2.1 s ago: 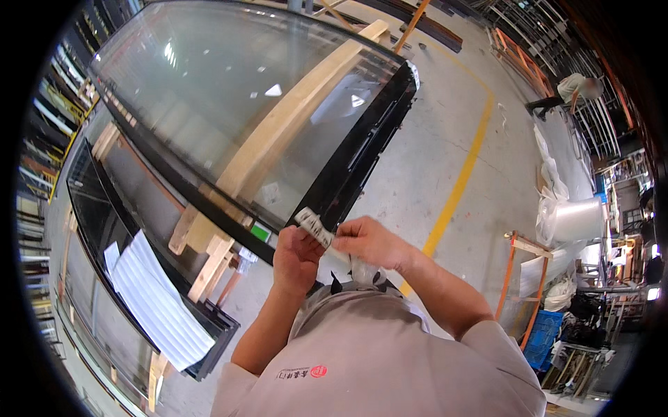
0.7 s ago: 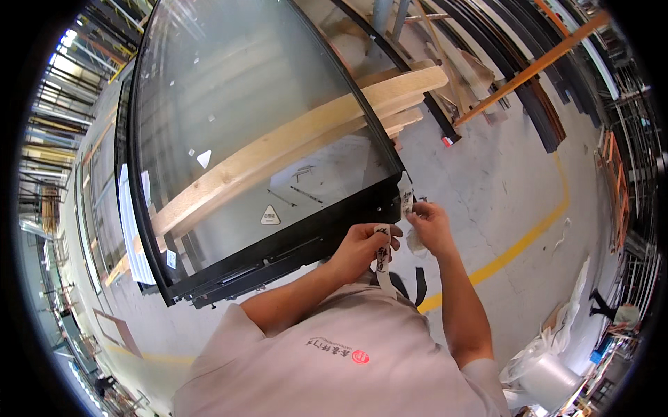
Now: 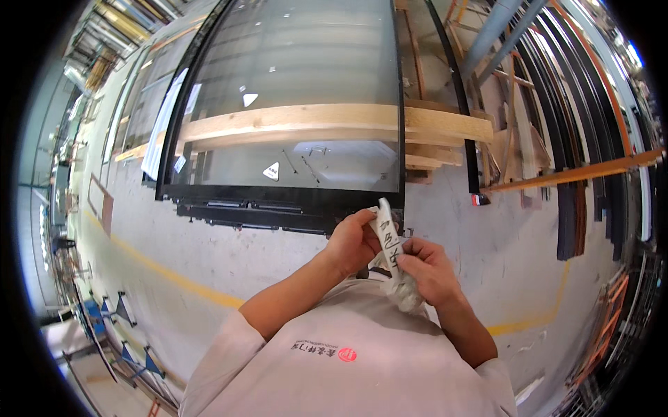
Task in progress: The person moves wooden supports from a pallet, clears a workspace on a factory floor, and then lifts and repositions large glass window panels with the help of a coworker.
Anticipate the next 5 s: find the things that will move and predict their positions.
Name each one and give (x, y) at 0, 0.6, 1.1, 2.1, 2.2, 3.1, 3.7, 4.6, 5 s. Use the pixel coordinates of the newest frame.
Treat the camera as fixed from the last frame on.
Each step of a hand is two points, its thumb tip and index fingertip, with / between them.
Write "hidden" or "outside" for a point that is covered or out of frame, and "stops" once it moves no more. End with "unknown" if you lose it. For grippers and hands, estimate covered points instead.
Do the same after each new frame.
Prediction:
white tape with black writing: (390, 248) (363, 272) (322, 273) (370, 295) (345, 302) (188, 329) (132, 310) (109, 260) (115, 273)
left hand: (372, 212)/(389, 216) (345, 256)/(356, 249) (301, 268)/(315, 253) (357, 269)/(377, 263) (357, 277)/(377, 265) (175, 317)/(187, 331) (127, 310)/(122, 298) (107, 276)/(108, 274) (131, 299)/(134, 301)
right hand: (402, 257)/(397, 259) (391, 287)/(390, 285) (341, 291)/(346, 287) (370, 285)/(368, 271) (366, 290)/(361, 264) (175, 308)/(179, 310) (117, 285)/(121, 300) (103, 255)/(108, 260) (110, 274)/(113, 275)

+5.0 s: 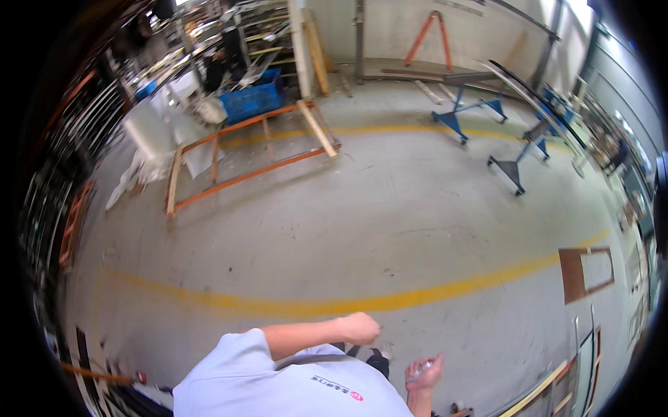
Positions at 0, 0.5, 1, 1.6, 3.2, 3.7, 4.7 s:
white tape with black writing: (420, 371) (404, 311) (405, 333) hidden hidden hidden (59, 306)
left hand: (368, 341)/(364, 337) (345, 352)/(346, 348) (339, 353)/(333, 353) (213, 317)/(214, 320) (84, 273)/(85, 276) (70, 286)/(71, 288) (60, 323)/(61, 325)
right hand: (445, 358)/(426, 365) (408, 314)/(401, 304) (403, 330)/(399, 329) (319, 289)/(326, 293) (115, 244)/(116, 244) (85, 265)/(88, 262) (60, 306)/(59, 305)

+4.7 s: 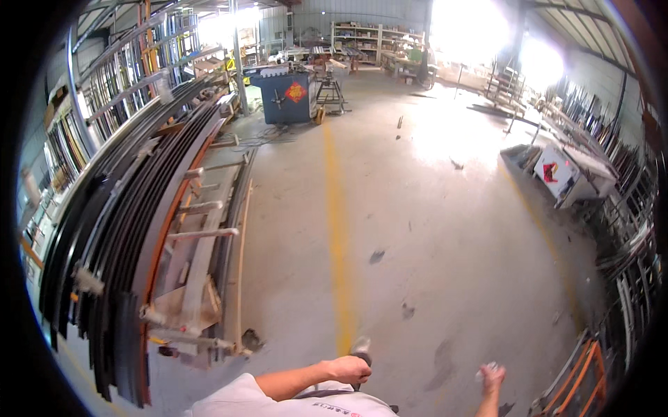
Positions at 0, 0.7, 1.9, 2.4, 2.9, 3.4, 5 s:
white tape with black writing: (486, 373) hidden hidden (391, 93) (376, 69) (361, 77) (369, 80)
left hand: (367, 378)/(362, 376) (397, 229)/(391, 232) (388, 116)/(385, 119) (377, 101)/(375, 104) (360, 82)/(359, 83) (363, 84)/(362, 86) (399, 100)/(400, 101)
right hand: (483, 374)/(492, 371) (456, 289)/(462, 294) (425, 159)/(428, 162) (391, 91)/(390, 92) (375, 67)/(375, 68) (358, 76)/(359, 77) (365, 80)/(369, 80)

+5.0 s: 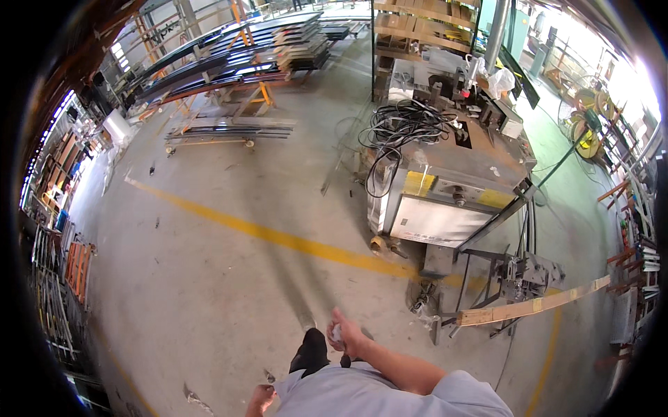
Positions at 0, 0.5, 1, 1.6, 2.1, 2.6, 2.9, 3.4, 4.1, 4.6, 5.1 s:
white tape with black writing: (336, 333) (370, 292) hidden hidden hidden hidden hidden hidden hidden hidden hidden
left hand: (275, 391)/(276, 393) (269, 324)/(271, 326) (222, 300)/(224, 305) (189, 264)/(194, 265) (143, 224)/(146, 226) (134, 220)/(135, 223) (129, 214)/(130, 216) (111, 181)/(112, 183) unknown
right hand: (334, 313)/(333, 334) (370, 283)/(367, 281) (302, 229)/(304, 230) (194, 165)/(199, 165) (199, 171)/(202, 169) (158, 164)/(161, 164) (140, 153)/(143, 153) (139, 159)/(142, 160) (137, 132)/(140, 131) (146, 126)/(146, 128) (170, 92)/(176, 92)

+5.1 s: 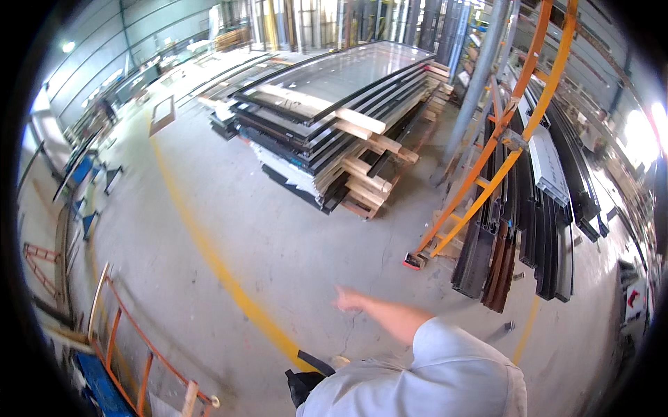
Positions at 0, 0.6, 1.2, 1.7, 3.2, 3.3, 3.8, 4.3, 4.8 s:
white tape with black writing: hidden hidden (186, 172) (181, 130) (227, 122) (223, 124) (183, 129) (161, 137) (130, 169)
long black frame bar: hidden (285, 72) (285, 72) (285, 72) (287, 67) (288, 68) (288, 68) (308, 61) hidden
left hand: (296, 414)/(300, 416) (204, 293)/(207, 297) (186, 168)/(190, 172) (188, 129)/(196, 127) (245, 105)/(245, 108) (248, 107)/(248, 110) (250, 106)/(251, 109) (272, 100)/(272, 107) (203, 153)/(210, 154)
right hand: (334, 307)/(336, 288) (291, 74)/(299, 64) (201, 156)/(205, 162) (184, 125)/(187, 120) (234, 116)/(237, 117) (230, 118)/(234, 119) (186, 127)/(189, 132) (161, 136)/(163, 142) (126, 170)/(129, 174)

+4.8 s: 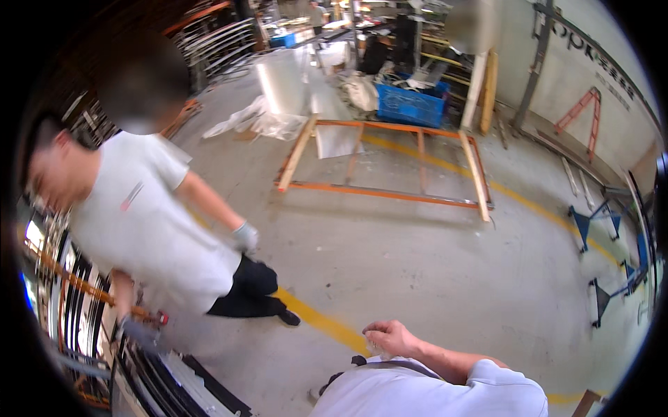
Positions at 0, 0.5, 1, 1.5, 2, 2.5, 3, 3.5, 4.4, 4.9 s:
white tape with black writing: (374, 345) (420, 262) (527, 224) (542, 174) (537, 141) (497, 97) hidden hidden hidden hidden
wooden beam with red end: (487, 94) (487, 94) (487, 94) (487, 94) (487, 94) (487, 94) (487, 94) (475, 89) (521, 136) (555, 231)
stained pale wooden beam: hidden (486, 95) (486, 95) (486, 95) (486, 95) (486, 95) (482, 88) (512, 110) (502, 116) (521, 192)
left hand: (257, 406)/(258, 410) (385, 263)/(400, 270) (533, 221)/(531, 228) (541, 169)/(538, 176) (522, 136)/(522, 140) (498, 114)/(499, 117) (485, 59)/(482, 54) (484, 62)/(482, 58) (554, 107)/(551, 105) (586, 172)/(589, 173)
right hand: (369, 335)/(366, 335) (426, 261)/(421, 247) (531, 220)/(539, 217) (545, 170)/(544, 168) (538, 139)/(538, 143) (499, 94)/(498, 92) (491, 64)/(491, 59) (528, 83)/(522, 86) (525, 99)/(525, 102) (549, 140)/(550, 153)

